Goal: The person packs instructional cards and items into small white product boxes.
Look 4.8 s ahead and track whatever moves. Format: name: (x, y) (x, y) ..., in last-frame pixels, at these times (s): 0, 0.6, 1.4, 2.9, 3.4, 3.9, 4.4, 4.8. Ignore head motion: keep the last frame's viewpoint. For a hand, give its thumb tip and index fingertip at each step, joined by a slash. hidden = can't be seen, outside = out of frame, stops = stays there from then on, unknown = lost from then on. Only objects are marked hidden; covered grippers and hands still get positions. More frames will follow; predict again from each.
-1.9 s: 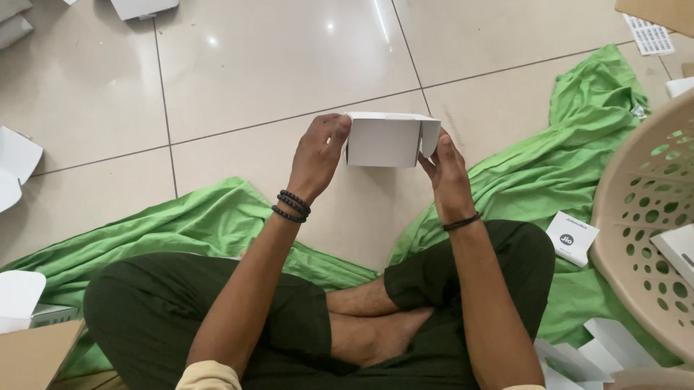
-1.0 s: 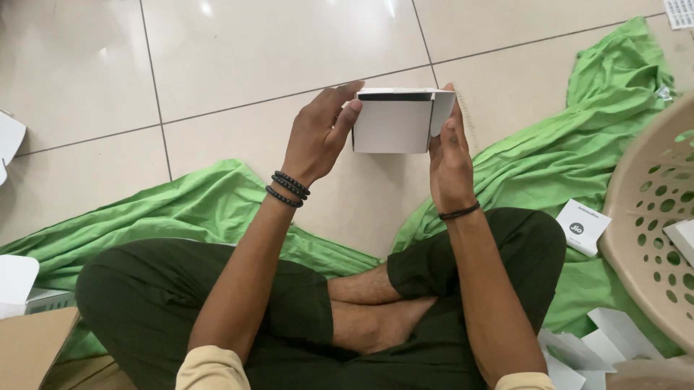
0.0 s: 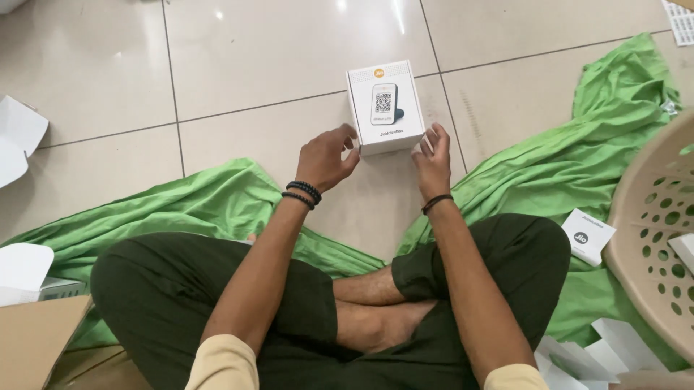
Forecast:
white Jio product box: (385, 106) outside hidden hidden hidden hidden hidden hidden
white Jio product box: (33, 277) (33, 277) (33, 277) (76, 214) (292, 140) (378, 153) (382, 194) (373, 181)
left hand: (357, 151)/(353, 139) (332, 129)/(331, 127) (207, 169)/(200, 157) (5, 228)/outside (279, 125)/(254, 87) (333, 143)/(318, 124) (269, 150)/(300, 140) (234, 151)/(244, 143)
right hand: (416, 154)/(434, 123) (364, 118)/(374, 98) (299, 170)/(311, 143) (76, 222)/(64, 195) (329, 152)/(343, 137) (408, 176)/(415, 170) (375, 226)/(367, 226) (374, 241)/(377, 217)

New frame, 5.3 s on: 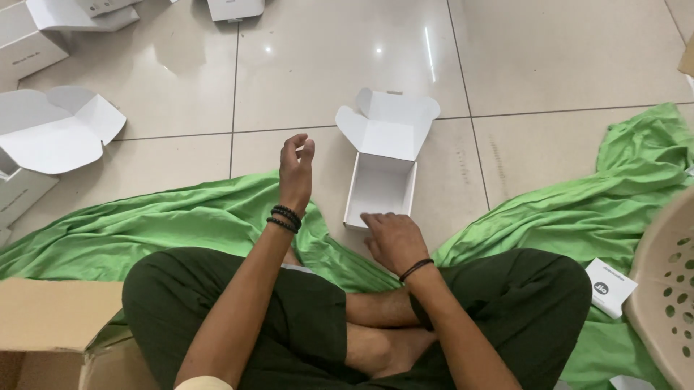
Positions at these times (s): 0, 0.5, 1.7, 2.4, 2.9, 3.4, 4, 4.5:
white Jio product box: (384, 171) (373, 153) (365, 185) stops
left hand: (308, 139)/(305, 136) (249, 185)/(236, 160) outside outside outside outside outside outside
right hand: (368, 239)/(365, 215) (323, 216)/(321, 196) outside outside outside/(59, 384) outside outside outside

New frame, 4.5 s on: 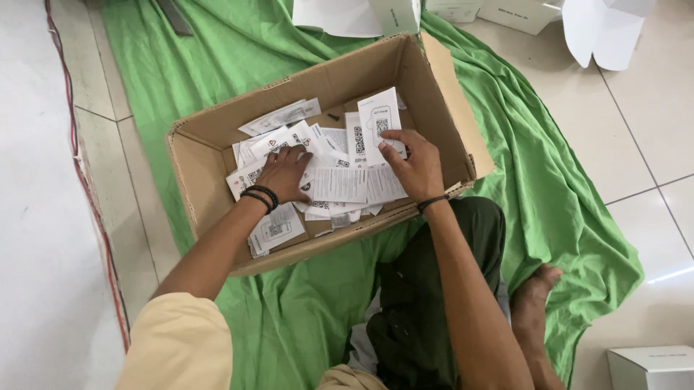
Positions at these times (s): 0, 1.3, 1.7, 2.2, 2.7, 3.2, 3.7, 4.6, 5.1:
bunch of instruction cards: (375, 130) (397, 126) (415, 118) (603, 218) (647, 371) outside outside outside hidden
left hand: (307, 205)/(308, 156) (332, 158)/(333, 138) (323, 142)/(318, 139) (576, 235)/(604, 216) (660, 366)/(689, 354) outside outside outside outside
right hand: (383, 146)/(385, 135) (406, 132)/(416, 113) (418, 127)/(424, 121) (582, 228)/(596, 214) (644, 370)/(659, 376) outside outside outside outside

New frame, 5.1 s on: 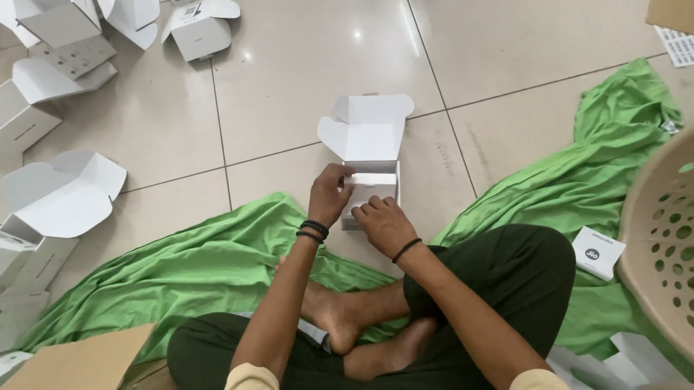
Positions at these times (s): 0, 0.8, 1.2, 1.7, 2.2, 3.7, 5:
white slotted cardboard insert: (372, 190) (375, 171) (375, 171) (375, 171) (375, 171) hidden hidden
white cardboard insert with round holes: hidden hidden outside outside outside (353, 157) (358, 158)
left hand: (352, 185)/(352, 173) (442, 211)/(444, 203) outside outside outside (346, 183)/(327, 137) (354, 185)/(328, 143)
right hand: (369, 222)/(361, 217) (440, 230)/(443, 214) outside outside outside (395, 171)/(380, 145) (405, 155)/(377, 141)

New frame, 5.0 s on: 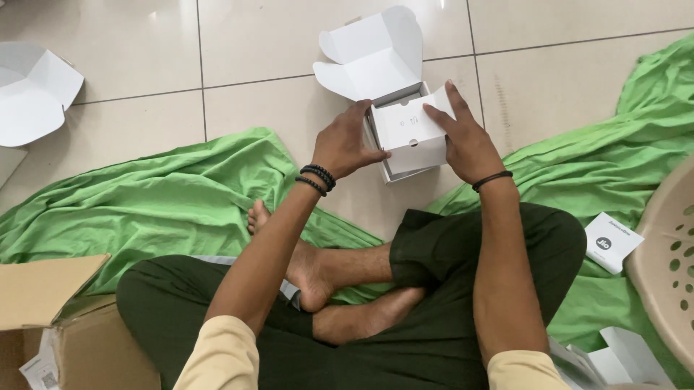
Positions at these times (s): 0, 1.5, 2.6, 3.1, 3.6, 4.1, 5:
white Jio product box: (393, 114) (389, 113) (387, 103) (379, 107) (377, 114) (374, 114) (377, 119)
white cardboard insert with round holes: (410, 130) (399, 129) (402, 114) (393, 119) (393, 134) (389, 123) (380, 131)
left hand: (388, 156)/(365, 101) (372, 155)/(359, 105) (374, 126)/(396, 90) (385, 149)/(391, 97) (381, 161)/(392, 114) (374, 133)/(383, 107) (302, 63)/(328, 74)
right hand: (453, 130)/(425, 108) (421, 154)/(420, 113) (421, 153)/(432, 90) (415, 152)/(429, 95) (415, 167)/(404, 114) (407, 171)/(415, 112) (440, 52)/(416, 63)

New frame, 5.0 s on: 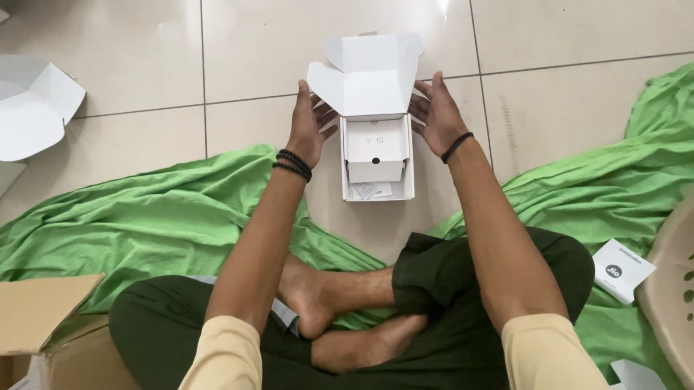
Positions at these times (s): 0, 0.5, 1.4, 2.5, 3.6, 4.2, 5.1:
white Jio product box: (375, 135) (383, 133) (386, 172) (393, 133) (381, 114) outside hidden
left hand: (302, 83)/(327, 92) (306, 91)/(333, 110) (347, 167)/(343, 159) (346, 116)/(350, 99) (342, 159)/(338, 133) (328, 172)/(318, 159) outside
right hand: (435, 74)/(412, 83) (458, 82)/(434, 90) (404, 163)/(422, 145) (432, 134)/(439, 103) (407, 151)/(418, 116) (315, 86)/(329, 66) (306, 120)/(316, 82)

